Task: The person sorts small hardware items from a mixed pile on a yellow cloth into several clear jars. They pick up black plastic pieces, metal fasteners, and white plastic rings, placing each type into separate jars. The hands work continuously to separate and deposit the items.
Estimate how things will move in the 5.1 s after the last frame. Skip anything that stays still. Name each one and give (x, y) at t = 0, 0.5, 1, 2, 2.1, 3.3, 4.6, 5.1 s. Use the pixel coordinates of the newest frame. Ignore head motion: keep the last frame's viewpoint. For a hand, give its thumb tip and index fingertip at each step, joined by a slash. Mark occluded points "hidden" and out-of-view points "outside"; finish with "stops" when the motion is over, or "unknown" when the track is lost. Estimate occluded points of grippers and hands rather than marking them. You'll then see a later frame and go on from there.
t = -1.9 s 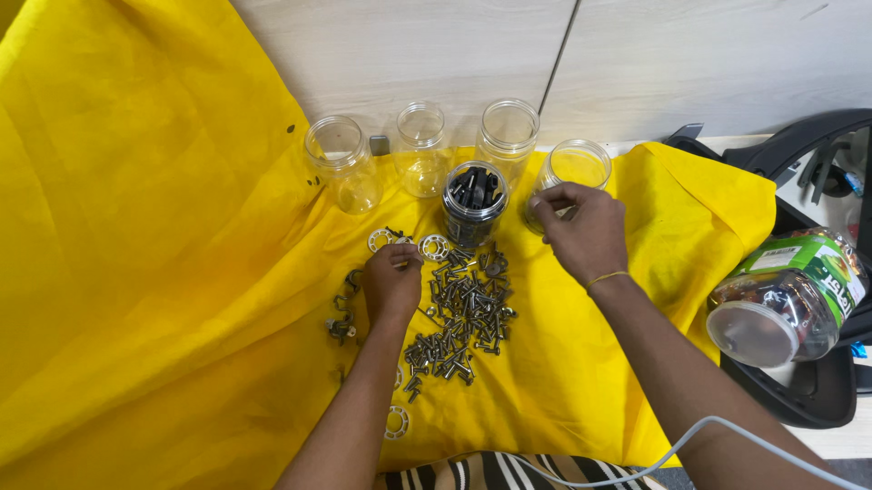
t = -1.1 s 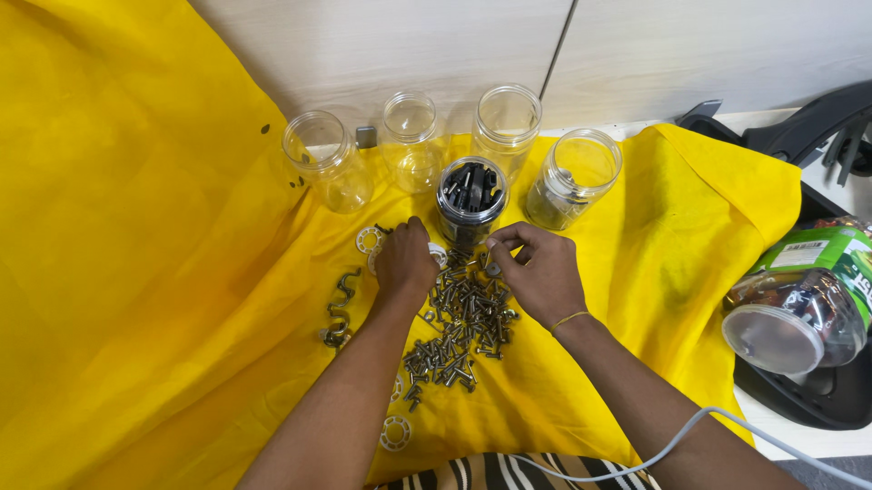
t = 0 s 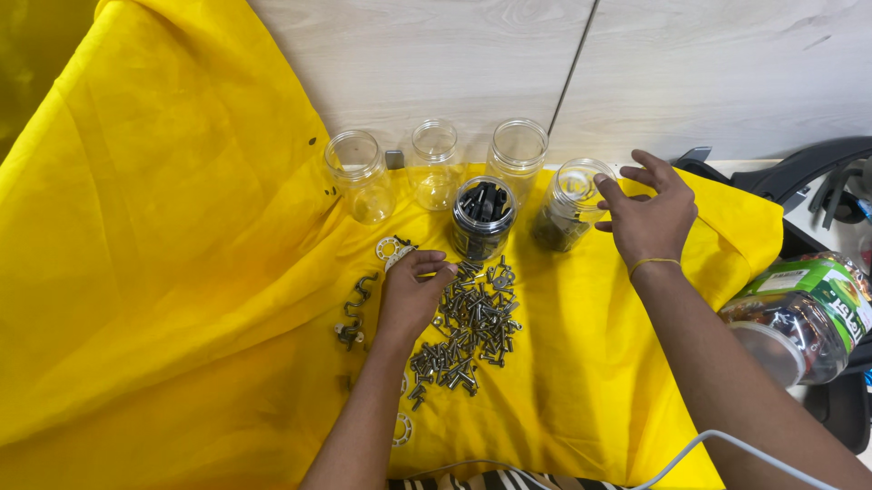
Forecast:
white plastic ring: (576, 184) (547, 214) (547, 214) (547, 214) (547, 214) (547, 214) hidden hidden
white plastic ring: (402, 260) (404, 260) (409, 248) (466, 261) (478, 267) (521, 253) hidden hidden
white plastic ring: (405, 253) (411, 252) (417, 245) (479, 256) (490, 260) hidden hidden hidden
white plastic ring: (388, 249) (388, 249) (388, 249) (388, 249) (388, 249) (388, 249) (389, 240) (474, 231)
left hand: (454, 268)/(442, 260) (401, 276)/(399, 245) (417, 256)/(406, 236) (480, 268)/(466, 239) (495, 276)/(481, 247) (528, 275)/(506, 232) (397, 252)/(388, 240) (486, 250)/(453, 217)
right hand: (602, 181)/(629, 156) (545, 232)/(545, 233) (527, 228)/(526, 227) (500, 260)/(506, 247) (497, 266)/(505, 250) (513, 256)/(506, 246) (535, 215)/(532, 213) (511, 237)/(504, 238)

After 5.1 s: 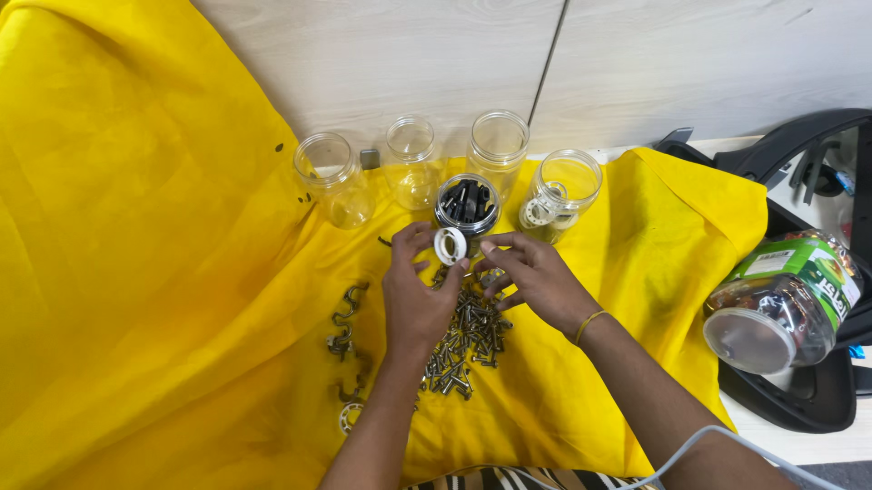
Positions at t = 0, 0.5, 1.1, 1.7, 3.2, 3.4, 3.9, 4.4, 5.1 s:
white plastic ring: (450, 245) (504, 271) (540, 204) hidden hidden hidden hidden hidden hidden
white plastic ring: (384, 435) (384, 435) (384, 435) (384, 435) (384, 435) (384, 435) (386, 432) (396, 393) (571, 181)
white plastic ring: (352, 418) (352, 418) (352, 418) (352, 418) (352, 418) (352, 418) (359, 415) (357, 377) (445, 298)
left hand: (463, 264)/(426, 231) (504, 306)/(486, 251) (386, 300)/(372, 278) (387, 399)/(384, 369) (354, 361)/(350, 349) (326, 398)/(331, 378) (343, 434)/(348, 404) (361, 397)/(349, 369) (454, 319)/(434, 301)
right hand: (488, 250)/(481, 249) (503, 285)/(490, 281) (584, 195)/(581, 186) (499, 330)/(489, 323) (526, 271)/(520, 258) (458, 343)/(453, 334) (380, 465)/(376, 422) (378, 431)/(391, 393) (568, 193)/(609, 170)

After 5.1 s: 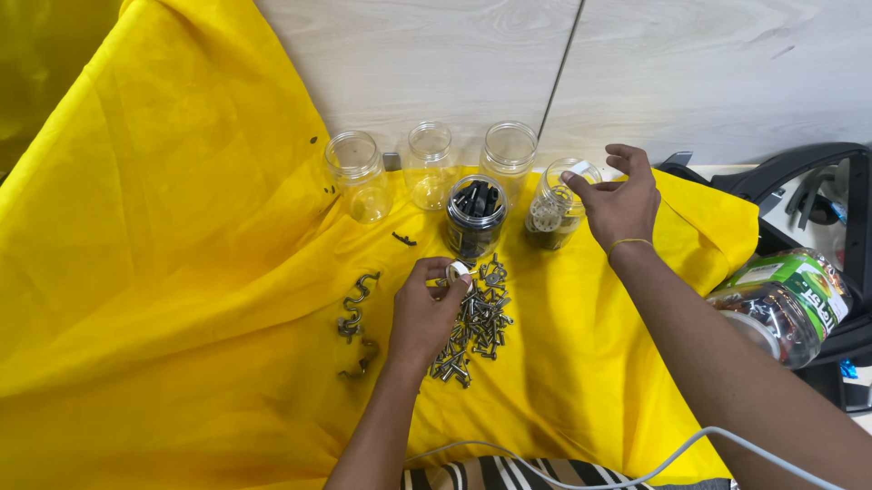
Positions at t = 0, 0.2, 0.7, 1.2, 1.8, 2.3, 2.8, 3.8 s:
white plastic ring: (459, 274) (466, 247) (525, 222) (572, 182) (559, 183) stops
small black plastic piece: (403, 240) (403, 240) (403, 240) (403, 240) (403, 240) (398, 230) (416, 215) (533, 333)
left hand: (467, 279)/(450, 267) (480, 257)/(454, 232) (508, 267)/(486, 224) (439, 245)/(431, 241) (408, 273)/(407, 269) (396, 231)/(398, 225) (424, 221)/(415, 219) (507, 325)/(500, 319)
right hand: (573, 175)/(611, 156) (554, 198)/(553, 199) (519, 234)/(525, 213) (575, 171)/(580, 166) (491, 287)/(486, 285) (500, 273)/(495, 270) (492, 254)/(488, 251) (544, 326)/(540, 324)

